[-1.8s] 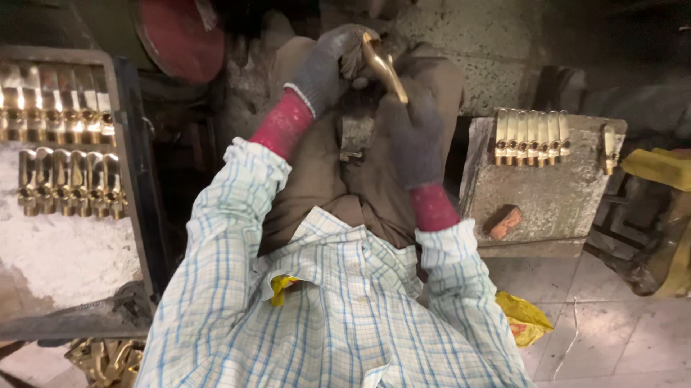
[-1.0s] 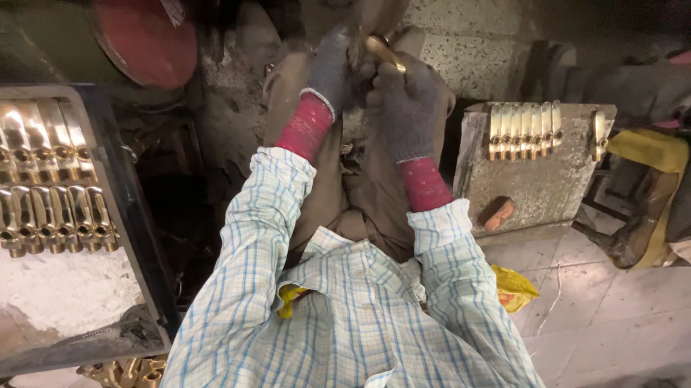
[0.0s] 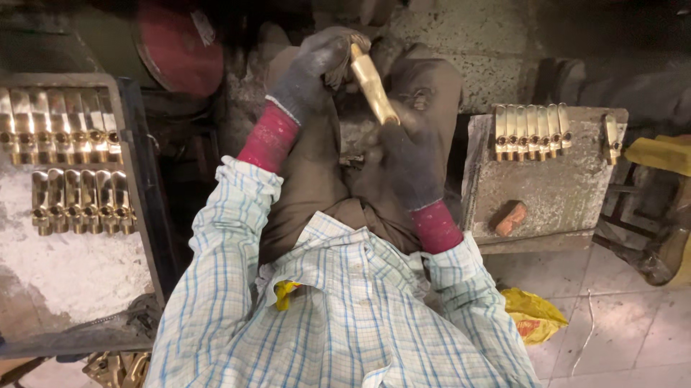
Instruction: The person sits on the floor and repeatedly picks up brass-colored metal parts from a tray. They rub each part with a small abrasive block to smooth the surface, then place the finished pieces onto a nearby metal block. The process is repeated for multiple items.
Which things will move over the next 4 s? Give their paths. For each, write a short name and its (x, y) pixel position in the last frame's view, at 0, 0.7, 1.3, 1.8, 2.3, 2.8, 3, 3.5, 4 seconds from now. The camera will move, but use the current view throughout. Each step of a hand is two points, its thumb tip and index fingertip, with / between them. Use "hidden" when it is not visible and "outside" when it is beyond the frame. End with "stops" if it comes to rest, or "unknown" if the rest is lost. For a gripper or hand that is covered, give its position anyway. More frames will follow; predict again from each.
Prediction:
polished brass tap body: (373, 86) (371, 45) (366, 43) (370, 52) (379, 53) (381, 49) (377, 45) (366, 38) (350, 48)
left hand: (340, 42)/(361, 45) (342, 31)/(345, 52) (341, 31)/(351, 44) (352, 31)/(368, 40) (357, 34)/(366, 44) (355, 28)/(360, 46) (352, 30)/(366, 48) (345, 31)/(347, 54) (313, 46)/(323, 33)
right hand: (380, 129)/(373, 118) (376, 53)/(384, 37) (369, 48)/(369, 37) (373, 55)/(376, 42) (381, 53)/(382, 40) (392, 57)/(378, 54) (388, 53)/(381, 54) (379, 43)/(370, 39) (376, 83)/(373, 72)

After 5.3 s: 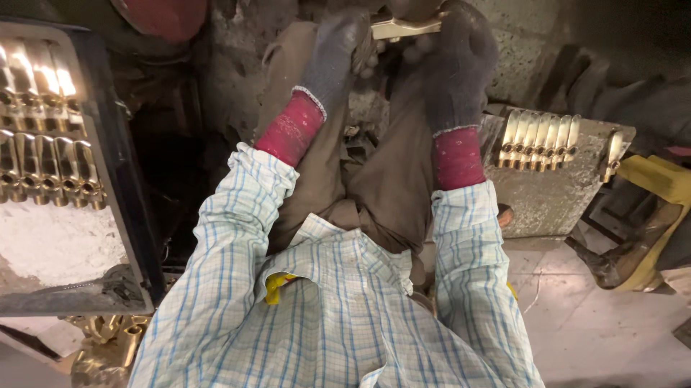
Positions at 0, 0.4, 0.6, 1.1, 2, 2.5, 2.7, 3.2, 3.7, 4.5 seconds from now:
polished brass tap body: (406, 28) (396, 23) (404, 29) (394, 22) (393, 17) (399, 12) (398, 18) (393, 31) (431, 125) (400, 106)
left hand: (356, 18)/(373, 26) (354, 8)/(365, 23) (361, 18)/(368, 1) (356, 14)/(363, 2) outside/(361, 11) outside/(363, 6) outside/(364, 11) (351, 22)/(355, 28) (372, 142)/(382, 127) (391, 77)/(399, 80)
right hand: (454, 14)/(443, 10) (447, 15)/(435, 19) (444, 41)/(439, 25) (429, 29)/(424, 26) (429, 23)/(426, 28) (419, 34)/(424, 3) (419, 37)/(434, 4) (389, 62)/(397, 53) (428, 142)/(415, 106) (396, 144)/(397, 135)

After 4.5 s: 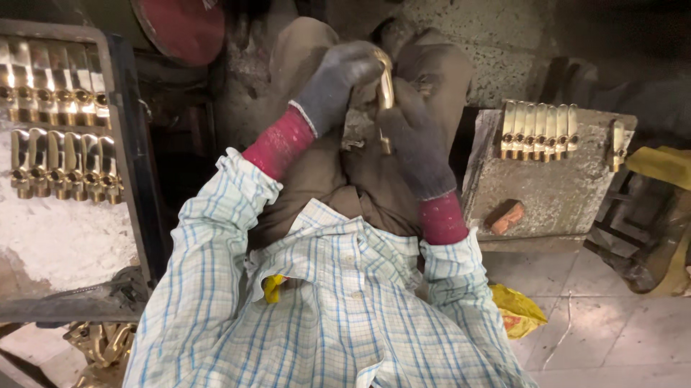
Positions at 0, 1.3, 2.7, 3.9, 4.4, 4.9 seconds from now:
polished brass tap body: (385, 92) hidden (391, 39) (374, 28) (373, 42) (387, 101)
left hand: (376, 67)/(384, 71) (367, 30)/(370, 26) (372, 24)/(386, 23) (359, 12)/(374, 17) (363, 45)/(363, 52) (377, 80)/(391, 77)
right hand: (382, 126)/(383, 117) (372, 24)/(377, 28) (388, 80)/(403, 47) (389, 40)/(377, 43) (363, 77)/(359, 76) (364, 142)/(375, 125)

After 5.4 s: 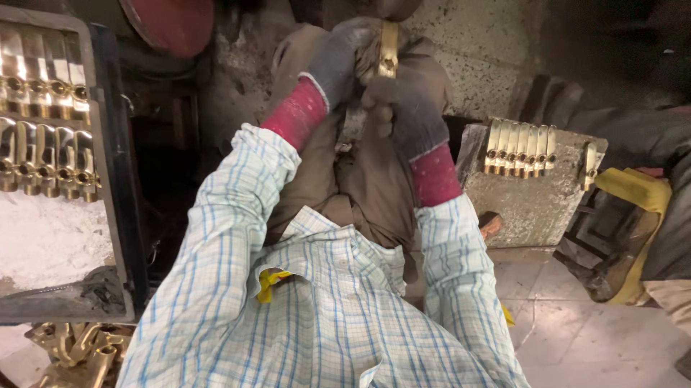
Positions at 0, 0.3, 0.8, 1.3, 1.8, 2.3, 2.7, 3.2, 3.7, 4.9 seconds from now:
polished brass tap body: (389, 51) (396, 44) (400, 38) (394, 40) (400, 41) (409, 80) (399, 36) (387, 35) (385, 104) (381, 115)
left hand: (368, 29)/(386, 28) (366, 24)/(383, 21) (373, 18)/(385, 10) (376, 24)/(386, 25) (379, 38)/(379, 21) (346, 80)/(362, 63) (362, 16)/(372, 18) (350, 6)/(361, 10) (376, 58)/(390, 72) (372, 87)/(389, 72)
right hand: (372, 96)/(368, 101) (381, 70)/(376, 80) (385, 60)/(377, 67) (388, 55)/(376, 56) (399, 59)/(387, 60) (422, 107)/(426, 85) (420, 35)/(412, 38) (402, 22)/(405, 15) (370, 157)/(366, 140) (362, 167)/(359, 150)

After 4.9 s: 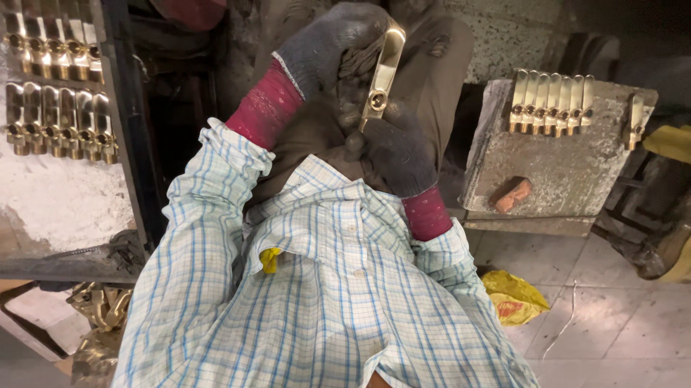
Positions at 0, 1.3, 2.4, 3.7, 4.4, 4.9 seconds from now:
polished brass tap body: (383, 73) outside outside outside stops
left hand: (374, 43)/(392, 25) (50, 36)/(32, 32) outside (31, 136)/(31, 132) (373, 11)/(390, 10) (413, 24)/(421, 32)
right hand: (362, 128)/(358, 110) (285, 88)/(288, 64) (311, 103)/(295, 83) (318, 146)/(311, 132) (361, 76)/(382, 34) (498, 60)/(514, 27)

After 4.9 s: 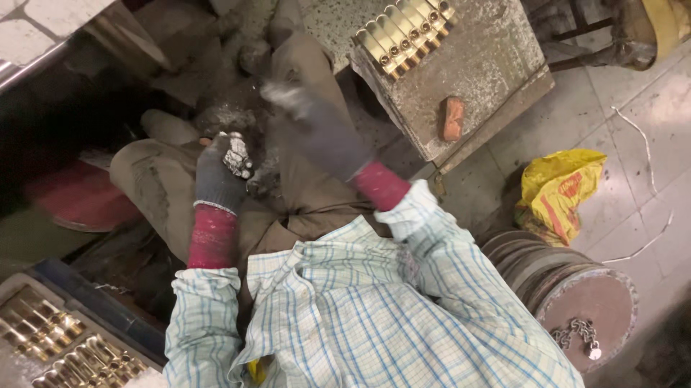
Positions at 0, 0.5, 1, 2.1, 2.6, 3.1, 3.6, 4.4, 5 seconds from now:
dull brass tap body: hidden hidden hidden (495, 6) (229, 120) (114, 118) (123, 99) (114, 88) (129, 105)
left hand: (230, 135)/(242, 132) (245, 138)/(254, 135) (252, 147)/(251, 136) (287, 183)/(282, 175) (180, 122)/(206, 115) (138, 98)/(143, 91) (140, 75)/(158, 79) (124, 95)/(143, 98) (160, 121)/(181, 123)
right hand: (281, 122)/(269, 95) (426, 77)/(441, 70) (494, 34)/(503, 26) (490, 23)/(500, 7) (273, 113)/(264, 82) (216, 100)/(213, 100) (206, 101)/(207, 105) (221, 73)/(208, 79) (202, 96)/(200, 92)

